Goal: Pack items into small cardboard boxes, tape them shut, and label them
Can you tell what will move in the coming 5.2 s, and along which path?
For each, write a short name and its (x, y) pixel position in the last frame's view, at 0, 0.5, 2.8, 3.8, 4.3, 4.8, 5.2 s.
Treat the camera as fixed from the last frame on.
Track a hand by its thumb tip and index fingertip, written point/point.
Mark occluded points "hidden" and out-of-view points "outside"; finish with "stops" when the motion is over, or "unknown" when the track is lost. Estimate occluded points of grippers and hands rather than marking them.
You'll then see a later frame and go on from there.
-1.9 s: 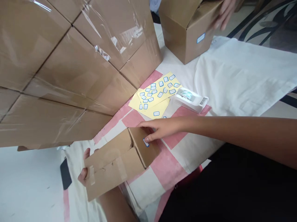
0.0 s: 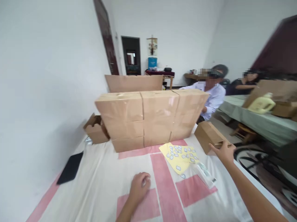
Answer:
small cardboard box with label: (211, 138) (198, 129) stops
small cardboard box: (97, 129) (97, 129) (92, 129) hidden hidden (154, 191) (143, 192)
green and white carton: (88, 141) (88, 141) (83, 142) hidden hidden (124, 176) (149, 171)
left hand: (146, 180)/(148, 179) (142, 176)/(140, 182) (76, 141)/(77, 141) unknown

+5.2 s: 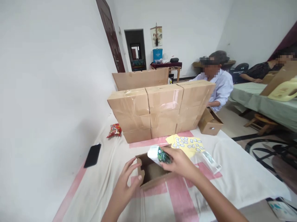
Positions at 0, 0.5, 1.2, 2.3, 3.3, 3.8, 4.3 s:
small cardboard box: (155, 170) (155, 169) (165, 170) (161, 167) (157, 169) stops
green and white carton: (160, 155) (153, 165) (157, 167) (165, 158) stops
left hand: (139, 174)/(141, 165) (148, 188)/(152, 171) (142, 187)/(152, 173) (146, 188)/(153, 182) (143, 174)/(142, 169) (146, 178)/(150, 171) (163, 198)/(162, 207)
right hand: (161, 163)/(158, 153) (162, 173)/(161, 166) (167, 172)/(165, 168) (183, 166)/(176, 163) (168, 171)/(165, 158) (145, 221)/outside outside

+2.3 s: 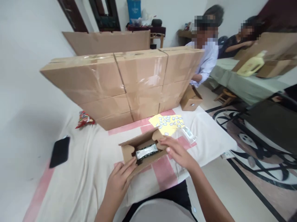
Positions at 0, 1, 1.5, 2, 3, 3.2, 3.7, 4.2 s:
small cardboard box: (144, 152) (140, 155) (140, 153) (140, 153) (140, 150) (139, 151) (136, 154) (136, 153)
left hand: (130, 174)/(137, 166) (125, 162)/(125, 156) (127, 169)/(131, 161) (148, 180)/(147, 187) (116, 153)/(119, 146) (126, 163)/(127, 151) (139, 163)/(139, 148) (139, 163)/(140, 148)
right hand: (167, 148)/(160, 145) (152, 153)/(149, 142) (130, 205)/(137, 207) outside (162, 151)/(161, 143) (156, 149)/(156, 141) (182, 142)/(181, 136) (191, 134)/(195, 139)

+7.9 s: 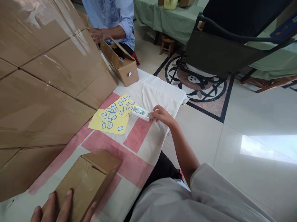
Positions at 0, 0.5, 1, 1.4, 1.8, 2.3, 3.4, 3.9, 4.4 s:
small cardboard box: hidden hidden (78, 190) (67, 204) (67, 204) (68, 204) (73, 198) stops
right hand: (151, 113)/(154, 112) (151, 115)/(154, 112) (150, 118)/(154, 115) (96, 221)/outside (74, 220)/(65, 216) (74, 199)/(62, 188) (75, 197)/(64, 188) stops

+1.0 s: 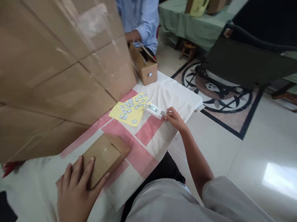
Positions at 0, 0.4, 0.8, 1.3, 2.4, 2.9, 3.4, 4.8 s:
small cardboard box: (97, 162) (89, 170) (89, 170) (89, 169) (92, 167) (91, 167) (91, 166) (98, 163)
strip of clear tape: hidden (99, 188) (83, 205) (69, 186) (73, 182) (70, 182) (67, 183) (72, 181)
left hand: (102, 174)/(93, 158) (98, 191)/(88, 179) (76, 213)/outside (63, 191)/(70, 194) (72, 187)/(70, 189) (73, 187)/(69, 186) (73, 184)/(68, 171) (70, 183)/(66, 170)
right hand: (164, 116)/(167, 114) (113, 183)/(109, 184) (97, 178)/(93, 172) (95, 167)/(87, 156) (96, 165)/(89, 156) (96, 165)/(89, 156) (96, 165)/(89, 156) (114, 165)/(100, 140)

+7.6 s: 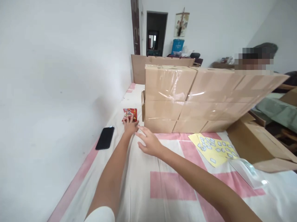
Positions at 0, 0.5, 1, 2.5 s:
small cardboard box: (143, 106) (143, 98) (140, 98) (197, 171)
red snack packet: (130, 115) (121, 113) (126, 113) outside
left hand: (139, 123)/(137, 119) (129, 120)/(126, 117) (130, 117)/(127, 114) outside/(181, 205)
right hand: (138, 143)/(133, 133) (131, 105)/(139, 97) (133, 106)/(134, 103) (241, 199)/(247, 188)

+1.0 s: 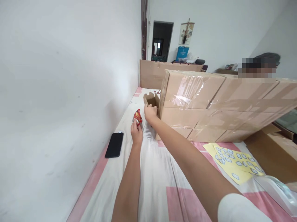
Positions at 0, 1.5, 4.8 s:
small cardboard box: (152, 103) (226, 192) (197, 190)
red snack packet: (137, 118) outside (192, 191)
left hand: (142, 123)/(138, 119) outside unknown
right hand: (146, 111)/(146, 108) outside outside

